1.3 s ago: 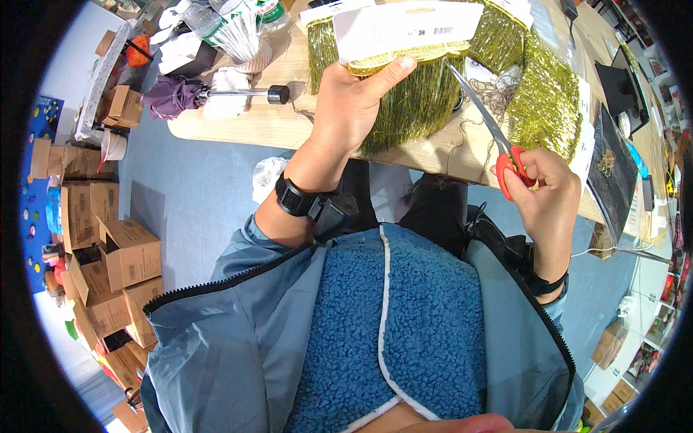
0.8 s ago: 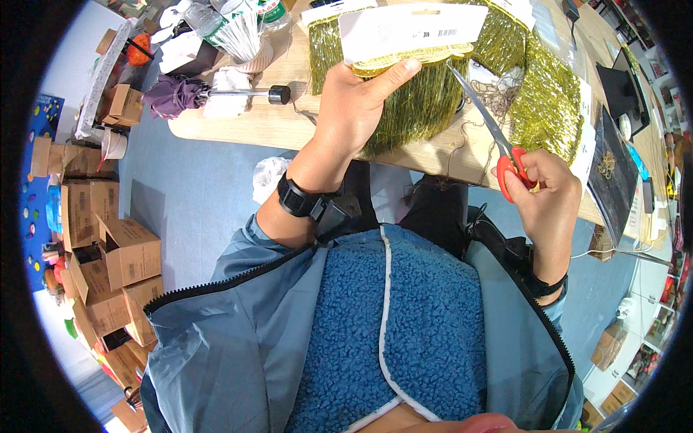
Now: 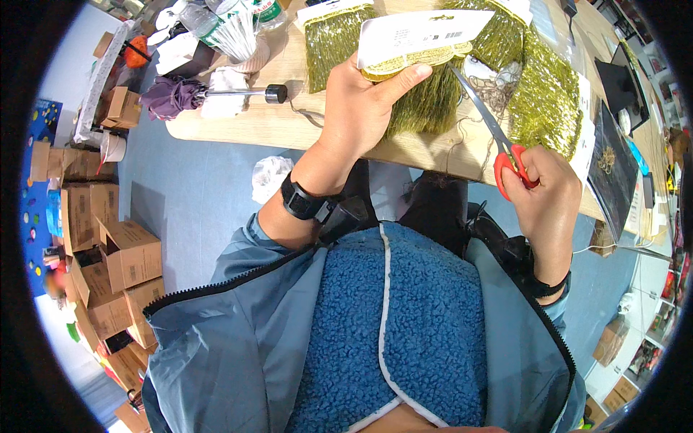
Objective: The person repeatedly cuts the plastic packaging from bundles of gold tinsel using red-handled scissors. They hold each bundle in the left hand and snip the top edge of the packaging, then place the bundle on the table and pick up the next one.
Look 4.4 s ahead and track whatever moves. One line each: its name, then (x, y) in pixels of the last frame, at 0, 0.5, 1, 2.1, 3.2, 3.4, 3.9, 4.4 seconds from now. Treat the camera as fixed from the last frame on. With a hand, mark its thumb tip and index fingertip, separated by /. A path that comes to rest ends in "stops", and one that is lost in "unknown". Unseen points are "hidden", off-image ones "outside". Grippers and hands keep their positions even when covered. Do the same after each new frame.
right hand: (509, 170)/(528, 171) (501, 169)/(522, 172) (518, 170)/(539, 173) (529, 167)/(551, 172) (518, 169)/(541, 171) (521, 168)/(546, 173) (524, 171)/(551, 174) (528, 167)/(551, 170)

